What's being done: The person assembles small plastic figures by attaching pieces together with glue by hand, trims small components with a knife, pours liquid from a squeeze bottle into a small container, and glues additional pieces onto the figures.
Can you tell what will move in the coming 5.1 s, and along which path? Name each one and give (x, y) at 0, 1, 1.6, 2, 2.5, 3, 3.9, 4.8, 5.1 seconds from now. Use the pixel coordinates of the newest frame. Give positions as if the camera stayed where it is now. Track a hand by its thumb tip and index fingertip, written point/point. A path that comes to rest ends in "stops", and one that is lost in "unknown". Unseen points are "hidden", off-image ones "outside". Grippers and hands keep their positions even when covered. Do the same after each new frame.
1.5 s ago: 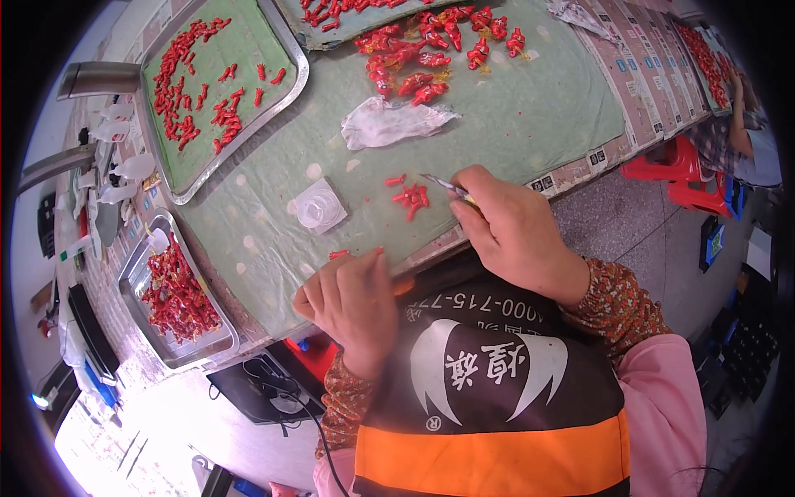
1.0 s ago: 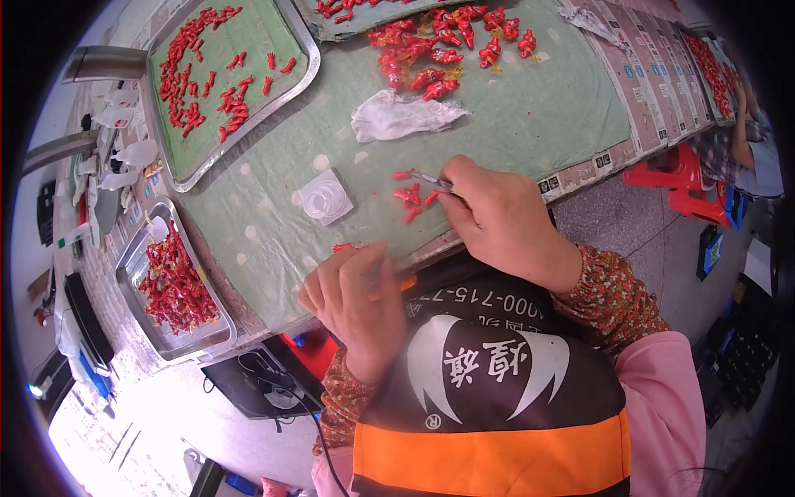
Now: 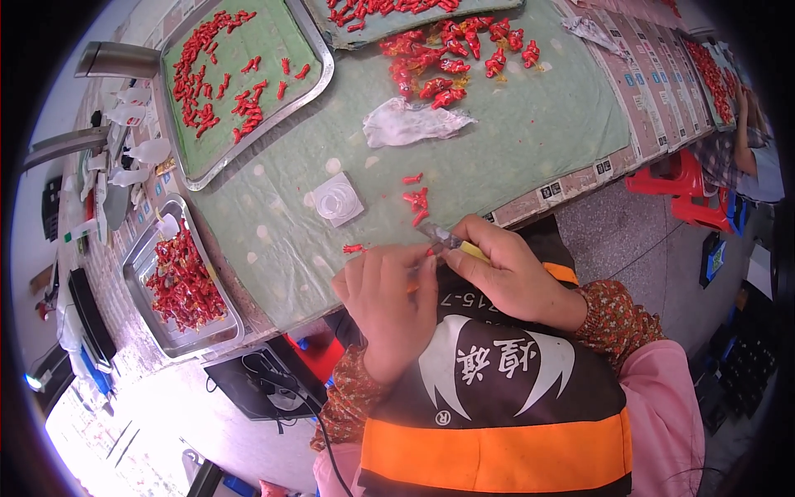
yellow-handled craft knife: (456, 244) (449, 251) (455, 253) (445, 250) (426, 216) (429, 214) (469, 210) (453, 248) (452, 252)
small red plastic limb piece: (432, 250) (435, 234) (433, 233) (433, 233) (402, 243) (353, 240) hidden hidden hidden
small red plastic limb piece: (420, 217) (420, 217) (420, 217) (420, 217) (420, 217) (420, 220) (421, 225) (434, 229) (437, 229)
left hand: (429, 262)/(424, 252) (432, 250)/(427, 241) (431, 245)/(423, 250) (432, 246)/(422, 249) (398, 251)/(388, 252) (391, 258)/(385, 246) (419, 251)/(421, 236) (425, 245)/(420, 232) (426, 247)/(422, 233)
right hand: (450, 255)/(450, 253) (474, 270)/(471, 248) (468, 265)/(479, 265) (468, 271)/(474, 262) (448, 228)/(448, 215) (434, 228)/(443, 212) (484, 225)/(481, 209) (480, 272)/(473, 245) (475, 272)/(474, 253)

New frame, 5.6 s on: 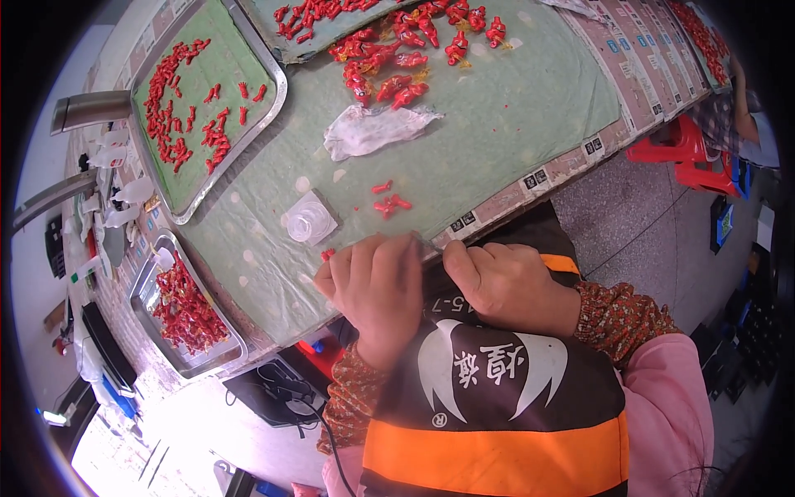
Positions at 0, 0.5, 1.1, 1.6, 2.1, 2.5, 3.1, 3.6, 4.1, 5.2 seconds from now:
yellow-handled craft knife: (437, 252) (429, 246) (442, 241) (400, 196) (413, 230) (455, 221) (452, 243) (452, 245) (444, 241) (400, 203)
small red plastic limb piece: (414, 235) (411, 235) (409, 236) (364, 247) hidden hidden hidden hidden hidden hidden
small red plastic limb piece: (402, 204) (402, 204) (402, 204) (403, 203) (414, 220) (421, 234) (424, 231) (424, 231) (422, 230) (369, 244)
left hand: (411, 249)/(403, 239) (409, 249)/(405, 239) (408, 248)/(397, 246) (359, 260)/(352, 254) (409, 251)/(406, 239) (420, 246)/(410, 238) (422, 243)/(414, 233) (423, 244)/(415, 237) (422, 243)/(416, 238) (366, 257)/(359, 249)
right hand: (463, 276)/(458, 251) (462, 273)/(452, 250) (467, 263)/(467, 246) (418, 219)/(424, 198) (430, 237)/(431, 221) (470, 239)/(480, 231) (470, 261)/(479, 257) (470, 262)/(480, 259) (468, 260)/(469, 253) (414, 223)/(413, 203)

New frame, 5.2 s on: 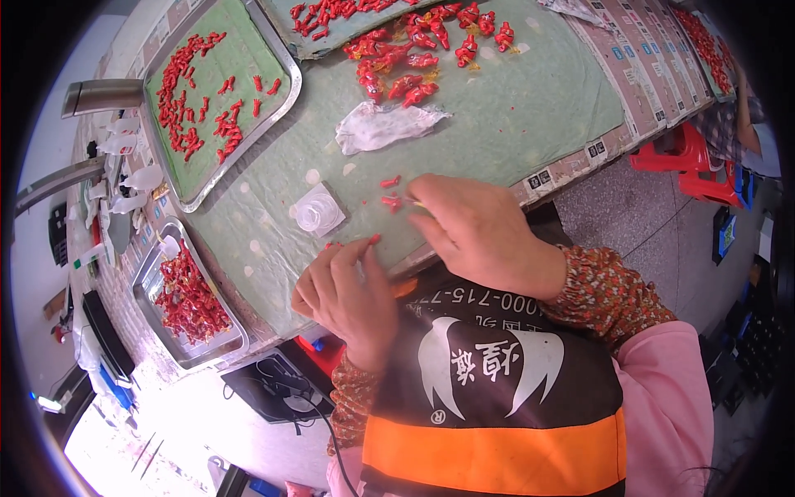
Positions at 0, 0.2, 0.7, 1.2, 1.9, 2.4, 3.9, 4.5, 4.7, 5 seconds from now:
yellow-handled craft knife: (407, 199) (385, 199) (411, 210) (437, 222) (433, 227) (456, 221) (440, 186) (417, 199) (433, 217) (457, 198)
small red plastic limb piece: hidden hidden hidden (415, 238) (421, 232) (423, 229) (388, 236) (342, 238) (342, 238) hidden
small red plastic limb piece: (390, 183) (390, 183) (390, 183) (390, 183) (390, 183) (390, 183) (390, 183) (414, 205) (420, 219) (420, 219)
small red plastic limb piece: (390, 203) (390, 203) (368, 205) stops
left hand: (371, 251)/(365, 243) (367, 255)/(363, 243) (374, 249)/(372, 236) (405, 248)/(396, 236) (412, 245)/(411, 232) (420, 245)/(411, 230) (391, 247)/(383, 238) (392, 252)/(385, 237) (411, 246)/(399, 231) (426, 237)/(404, 221)
right hand: (420, 218)/(420, 198) (406, 213)/(405, 197) (402, 212)/(396, 202) (423, 240)/(438, 236) (430, 248)/(448, 231) (473, 242)/(482, 232) (450, 205)/(451, 190) (419, 217)/(435, 202) (434, 228)/(449, 213) (463, 212)/(470, 201)

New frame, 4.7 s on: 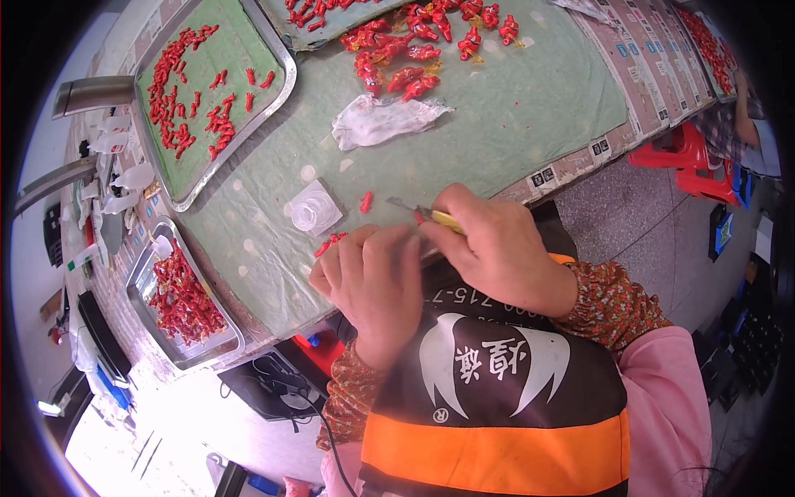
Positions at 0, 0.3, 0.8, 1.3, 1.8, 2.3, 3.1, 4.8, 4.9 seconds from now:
yellow-handled craft knife: (432, 215) (458, 196) (466, 204) (455, 227) (448, 232) (447, 232) (438, 234) (397, 171) (428, 173)
small red plastic limb piece: (366, 201) (366, 201) (366, 201) (366, 201) (366, 201) (366, 201) (366, 201) (369, 199) (384, 204)
left hand: (410, 244)/(398, 229) (425, 235)/(402, 219) (422, 223)/(406, 214) (419, 234)/(409, 229) (413, 234)/(406, 234) (413, 234)/(406, 232) (411, 237)/(413, 226) (371, 223)/(361, 207) (384, 220)/(373, 209)
right hand: (434, 226)/(450, 211) (464, 210)/(471, 199) (472, 220)/(485, 210) (467, 244)/(476, 234) (457, 250)/(473, 242) (455, 252)/(471, 244) (447, 254)/(457, 247) (399, 187)/(401, 171) (431, 189)/(438, 177)

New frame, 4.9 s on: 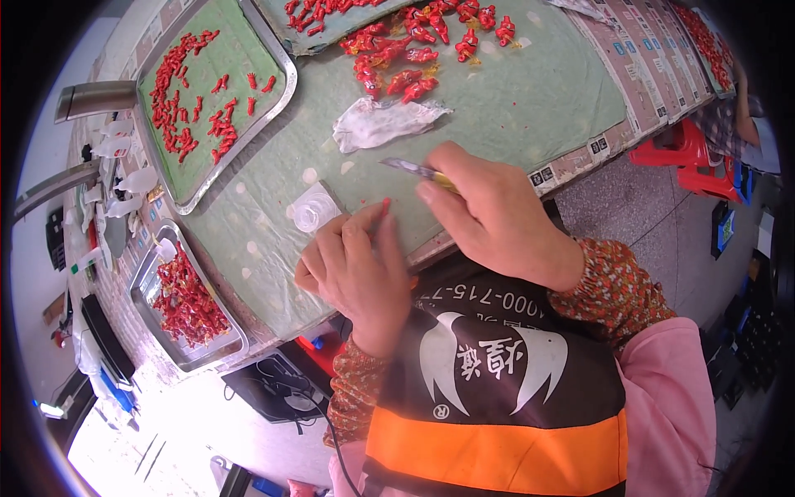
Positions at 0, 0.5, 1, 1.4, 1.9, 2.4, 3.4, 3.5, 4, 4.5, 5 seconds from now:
yellow-handled craft knife: (429, 174) (467, 220) (464, 226) (460, 233) (457, 238) (448, 236) (486, 203) (479, 207) (452, 219) (441, 232) (444, 211)
small red plastic limb piece: (385, 205) (425, 222) (430, 220) (432, 221) (432, 221) (428, 223) (420, 227) (422, 224) (433, 241) (436, 252) (428, 255)
left hand: (385, 220)/(375, 210) (419, 238)/(412, 227) (423, 235)/(417, 220) (423, 232)/(423, 225) (424, 233)/(426, 227) (429, 237)/(427, 223) (416, 236)/(407, 226) (416, 236)/(407, 226) (427, 242)/(415, 241) (427, 255)/(427, 254) (425, 260)/(414, 259)
right hand: (431, 190)/(438, 177) (483, 239)/(487, 226) (477, 247)/(488, 241) (476, 254)/(485, 252) (477, 263)/(481, 256) (469, 261)/(475, 254) (491, 220)/(503, 217) (488, 226)/(500, 221) (445, 240)/(452, 225) (445, 246)/(452, 240) (438, 246)/(440, 247)

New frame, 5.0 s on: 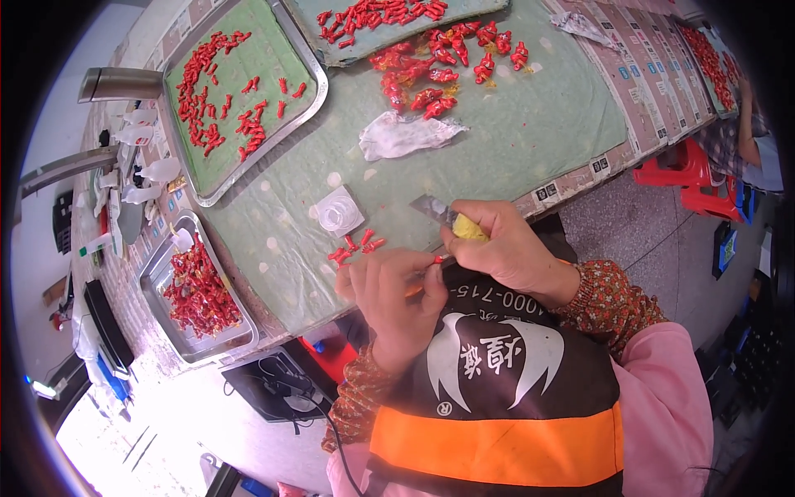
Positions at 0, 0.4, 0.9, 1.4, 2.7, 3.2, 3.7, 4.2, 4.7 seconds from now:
yellow-handled craft knife: (455, 220) (471, 207) (472, 113) outside outside stops
red plastic figure body: (519, 56) (519, 56) (519, 56) (519, 56) (518, 54) (497, 116) (420, 250) (364, 285) (369, 272)
small red plastic limb piece: (439, 260) (396, 257) hidden hidden hidden hidden hidden hidden hidden
left hand: (435, 264)/(425, 262) (393, 264)/(386, 263) (355, 260)/(351, 252) (356, 257)/(351, 250) (358, 278)/(354, 269) (422, 276)/(422, 257) (432, 262)/(424, 237) (384, 294)/(368, 277) (380, 280)/(367, 261)
right hand: (448, 251)/(450, 253) (463, 232)/(470, 230) (484, 135)/(482, 125) outside (524, 74)/(529, 49) (525, 122)/(514, 113) (452, 259)/(446, 246) (457, 109)/(455, 97) (426, 16)/(424, 16)

